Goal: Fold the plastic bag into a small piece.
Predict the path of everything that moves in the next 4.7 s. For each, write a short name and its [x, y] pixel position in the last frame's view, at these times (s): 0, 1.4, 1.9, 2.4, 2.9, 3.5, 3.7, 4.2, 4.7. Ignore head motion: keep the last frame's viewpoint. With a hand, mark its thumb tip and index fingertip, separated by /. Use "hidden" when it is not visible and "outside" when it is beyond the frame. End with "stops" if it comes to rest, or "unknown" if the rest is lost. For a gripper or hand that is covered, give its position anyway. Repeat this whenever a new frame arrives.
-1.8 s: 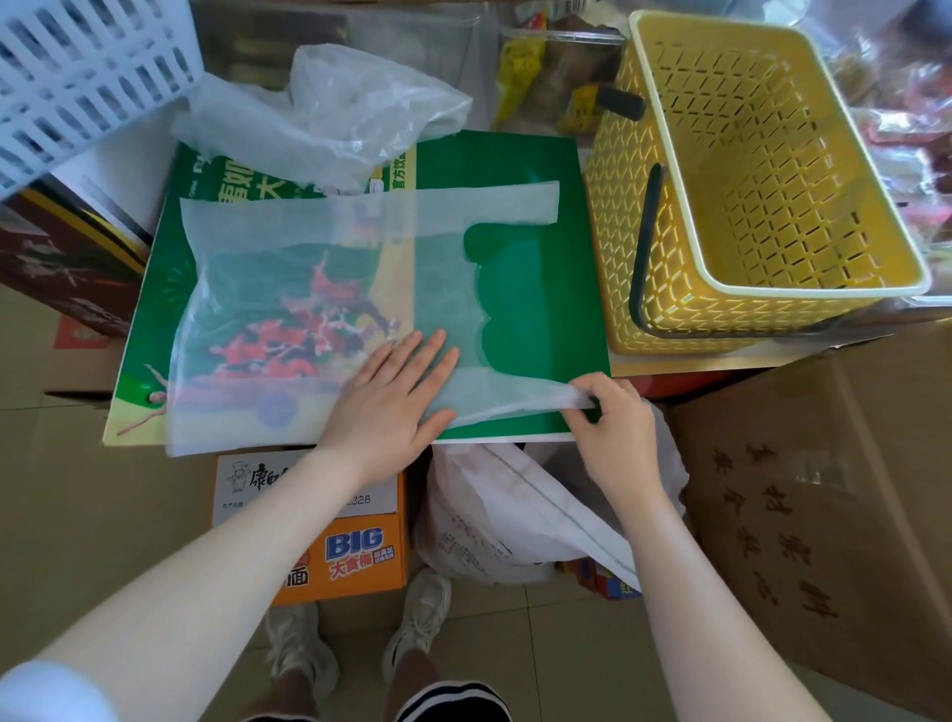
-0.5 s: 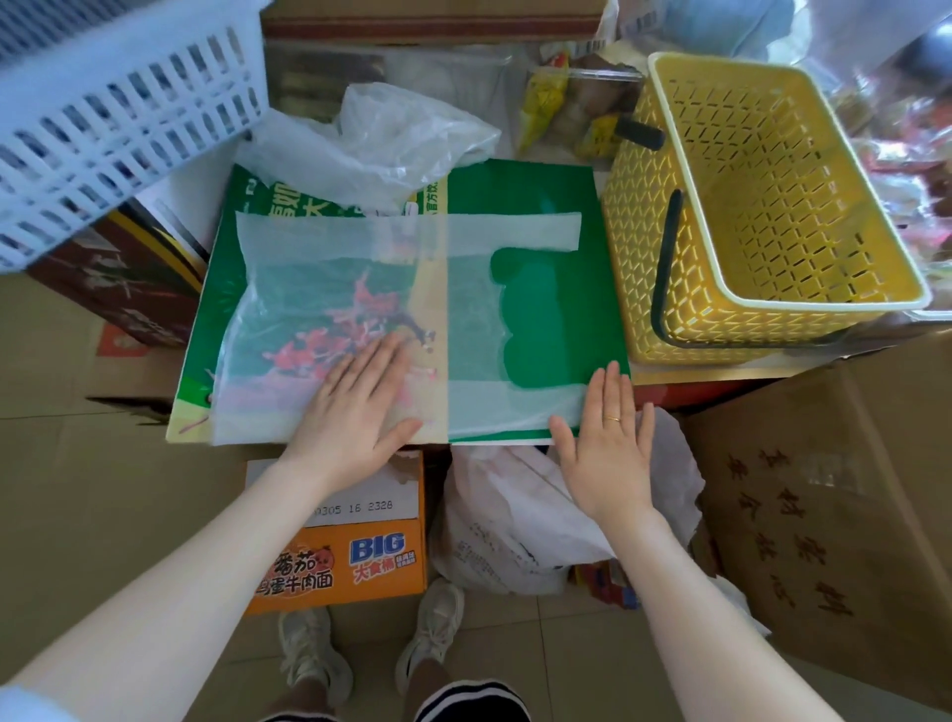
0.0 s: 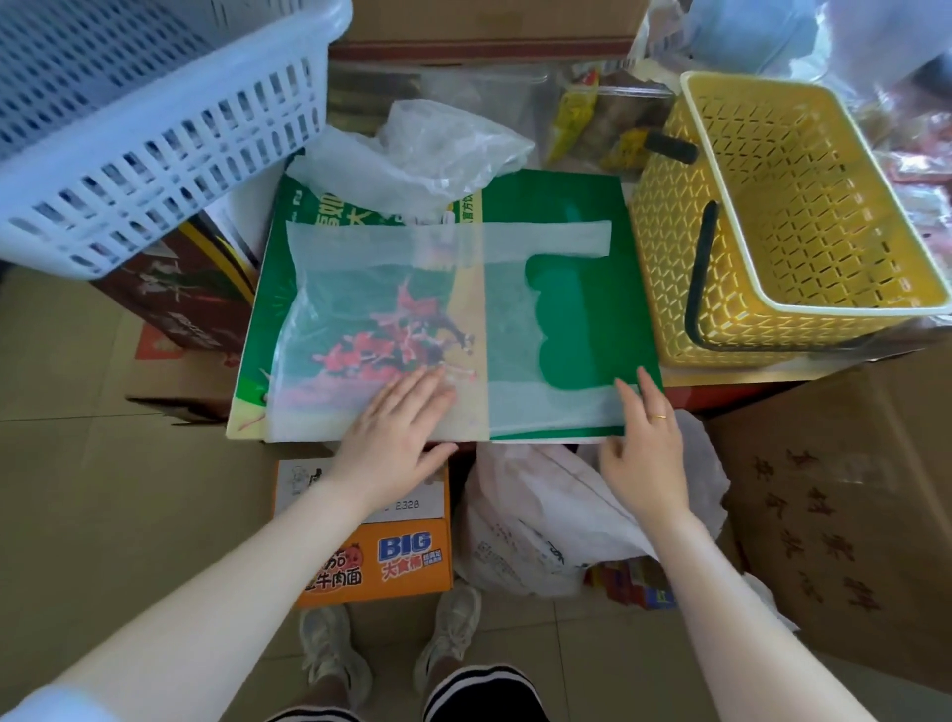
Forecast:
translucent white plastic bag: [416, 330] [426, 328] [432, 328] [426, 331] [400, 369] [421, 372] [418, 363] [431, 369] [437, 362]
left hand: [454, 442]/[443, 393] [527, 405]/[528, 382] [456, 420]/[477, 400] [403, 450]/[393, 375] [318, 458]/[345, 433] [277, 357]/[282, 360] [272, 351]/[261, 372] [380, 379]/[358, 351] [402, 383]/[371, 305]
right hand: [613, 435]/[617, 384] [579, 408]/[577, 380] [591, 419]/[575, 402] [525, 434]/[558, 391] [464, 448]/[453, 436] [435, 325]/[448, 340] [435, 316]/[448, 328] [442, 309]/[457, 309] [477, 306]/[496, 320]

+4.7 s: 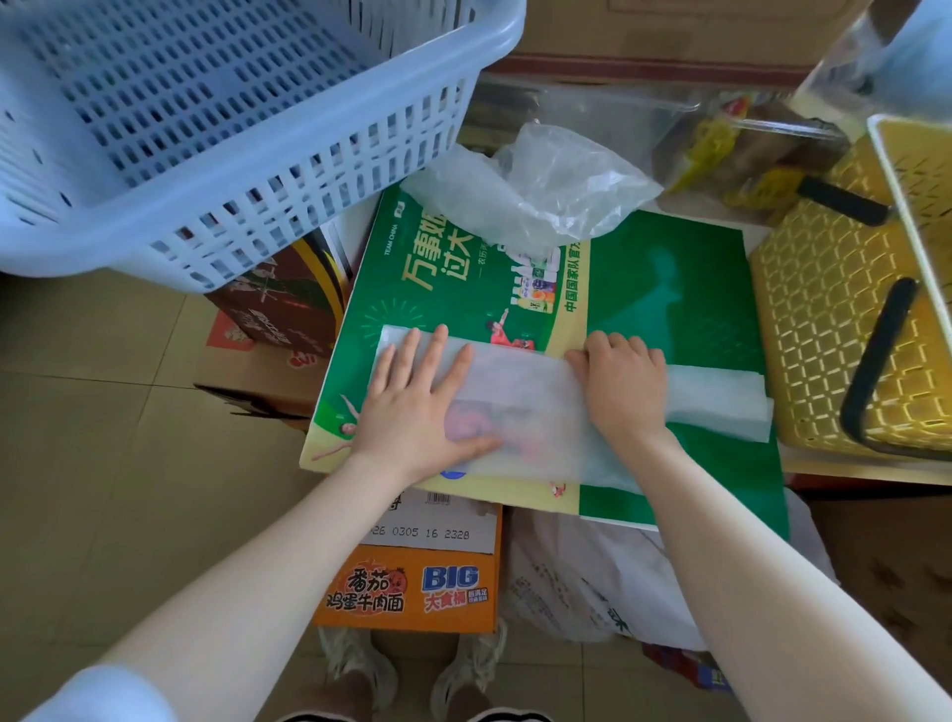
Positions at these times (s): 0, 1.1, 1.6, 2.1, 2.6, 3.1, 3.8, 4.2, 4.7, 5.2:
translucent white plastic bag: [533, 409] [542, 422] [546, 421] [527, 422] [581, 434] [564, 414] [519, 430] [525, 434] [514, 435] [512, 435]
left hand: [503, 437]/[469, 338] [516, 465]/[481, 337] [553, 473]/[514, 369] [583, 540]/[573, 440] [594, 515]/[600, 494] [507, 443]/[531, 446] [487, 441]/[479, 376] [527, 398]/[536, 356] [550, 440]/[534, 335] [547, 481]/[527, 346]
right hand: [579, 350]/[597, 367] [635, 421]/[670, 370] [656, 420]/[696, 373] [656, 427]/[679, 424] [732, 484]/[725, 436] [617, 427]/[612, 398] [584, 400]/[593, 434] [573, 395]/[583, 409] [586, 447]/[610, 460] [532, 464]/[541, 409]

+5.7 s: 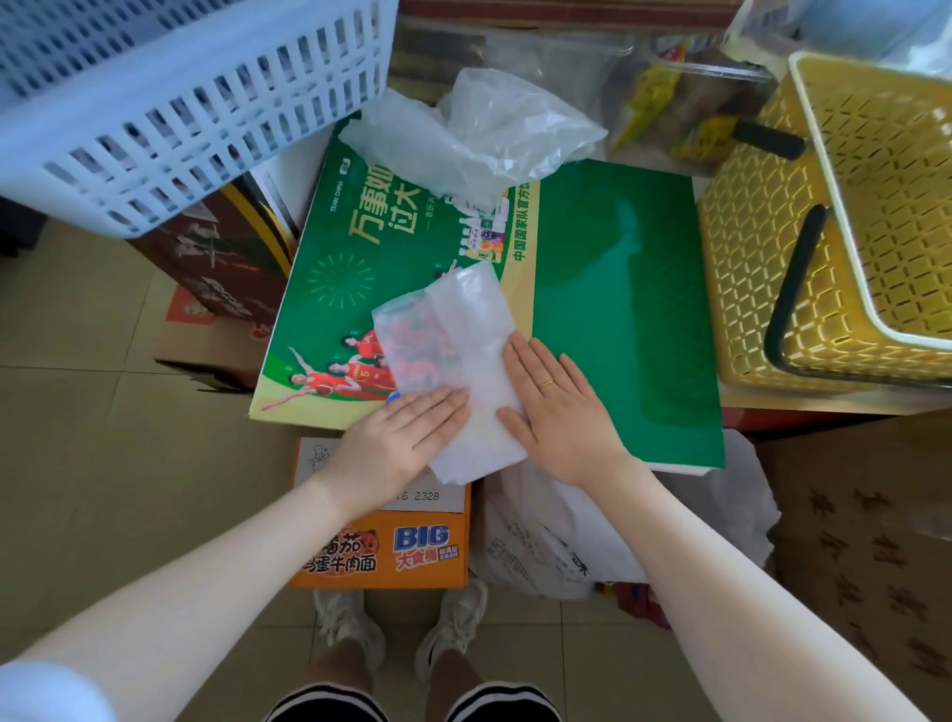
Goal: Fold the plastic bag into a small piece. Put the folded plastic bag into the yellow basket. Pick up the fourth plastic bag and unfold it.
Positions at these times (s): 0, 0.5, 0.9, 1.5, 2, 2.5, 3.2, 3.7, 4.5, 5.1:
translucent white plastic bag: [458, 372] [453, 365] [460, 355] [459, 359] [440, 389] [442, 394] [423, 406] [443, 397] outside [878, 291]
left hand: [429, 433]/[462, 400] [420, 403]/[433, 367] [418, 365]/[392, 338] [401, 326]/[396, 329] [389, 381]/[393, 377] [437, 422]/[430, 355] [382, 496]/[401, 371] [398, 416]/[428, 404] [770, 189]/[800, 189] [626, 226]/[633, 201]
right hand: [497, 406]/[508, 342] [490, 413]/[490, 384] [507, 376]/[496, 368] [497, 378]/[486, 381] [478, 350]/[498, 372] [465, 340]/[494, 353] [438, 393]/[461, 350] [475, 407]/[475, 356] outside [867, 140]/[842, 142]

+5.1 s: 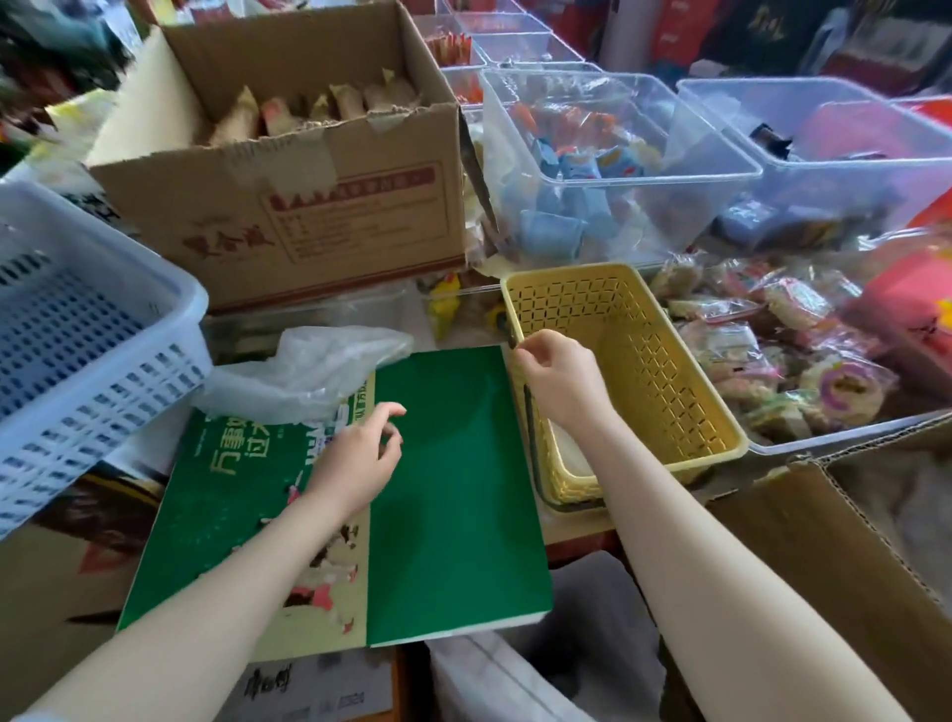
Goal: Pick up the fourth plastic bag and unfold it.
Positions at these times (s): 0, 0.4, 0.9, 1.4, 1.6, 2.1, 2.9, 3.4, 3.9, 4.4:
translucent white plastic bag: [309, 372] [310, 369] [235, 574] [173, 700] [85, 710] outside outside outside outside outside
left hand: [397, 432]/[405, 408] [311, 417]/[304, 364] [250, 547]/[251, 519] [73, 645]/[67, 670] [40, 622]/[29, 669] outside outside outside/[1, 702] outside outside
right hand: [522, 347]/[518, 345] [422, 420]/[408, 431] [298, 536]/[302, 501] [265, 581]/[274, 549] [101, 690]/[123, 616] [254, 572]/[229, 593] [54, 643]/[47, 652] [172, 673]/[194, 607] [11, 706]/outside outside/[81, 718]

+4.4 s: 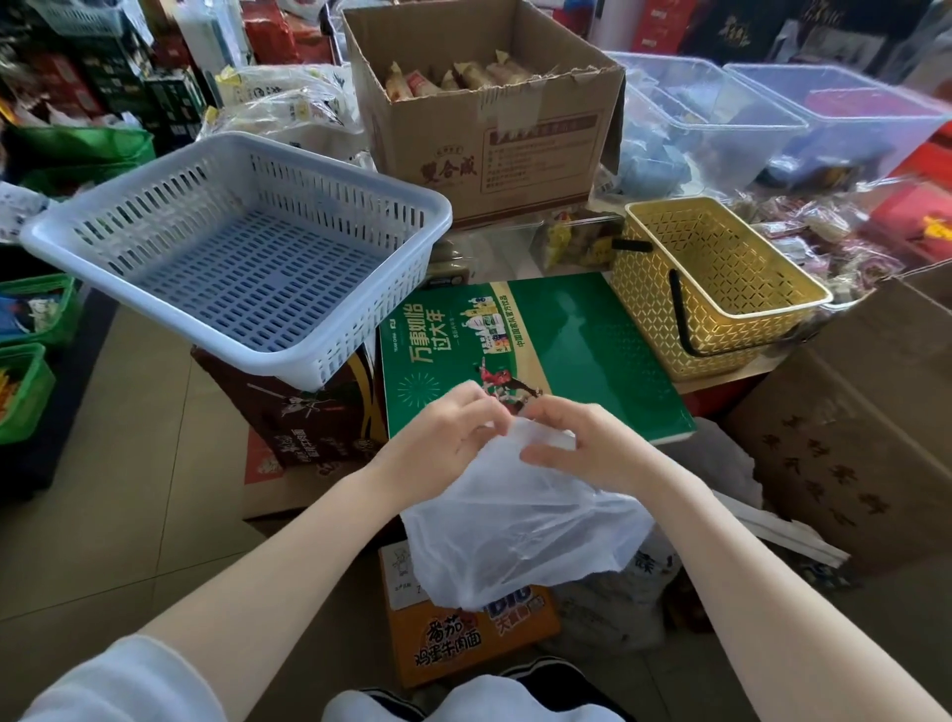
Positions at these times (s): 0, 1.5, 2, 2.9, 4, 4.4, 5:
translucent white plastic bag: [518, 521] [651, 480] [610, 395] [557, 417] [508, 348] [510, 374] [592, 394]
left hand: [495, 424]/[509, 427] [530, 425]/[514, 452] [499, 343]/[508, 354] [539, 374]/[541, 379] [449, 379]/[460, 378] [420, 421]/[425, 419] [577, 443]/[538, 403]
right hand: [516, 453]/[507, 426] [779, 385]/[750, 385] [662, 357]/[673, 308] [593, 319]/[582, 341] [541, 446]/[573, 388] [620, 438]/[607, 435] [720, 331]/[674, 340]

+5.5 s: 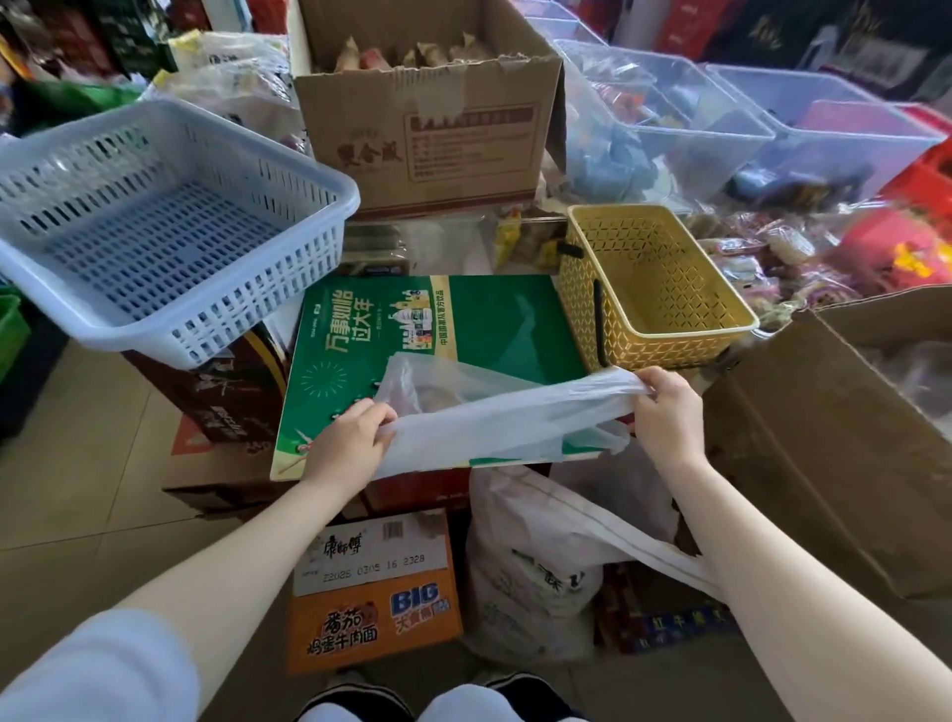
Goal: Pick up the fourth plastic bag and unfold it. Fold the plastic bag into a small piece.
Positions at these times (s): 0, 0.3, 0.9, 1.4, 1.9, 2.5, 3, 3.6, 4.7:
translucent white plastic bag: [498, 417] [478, 405] [415, 387] [367, 428] [354, 456] [358, 438] [386, 436] [376, 434] [398, 439]
left hand: [393, 420]/[389, 426] [345, 423]/[342, 437] [302, 379]/[318, 398] [269, 436]/[271, 452] [248, 467]/[250, 483] [289, 384]/[283, 402] [301, 380]/[295, 386] [431, 381]/[418, 354] [445, 391]/[421, 408]
right hand: [639, 392]/[622, 376] [640, 421]/[623, 414] [403, 449]/[411, 379] [367, 499]/[378, 464] [360, 410]/[370, 372] [386, 408]/[402, 368] [490, 384]/[506, 370] [538, 375]/[545, 376] [555, 338]/[557, 323]

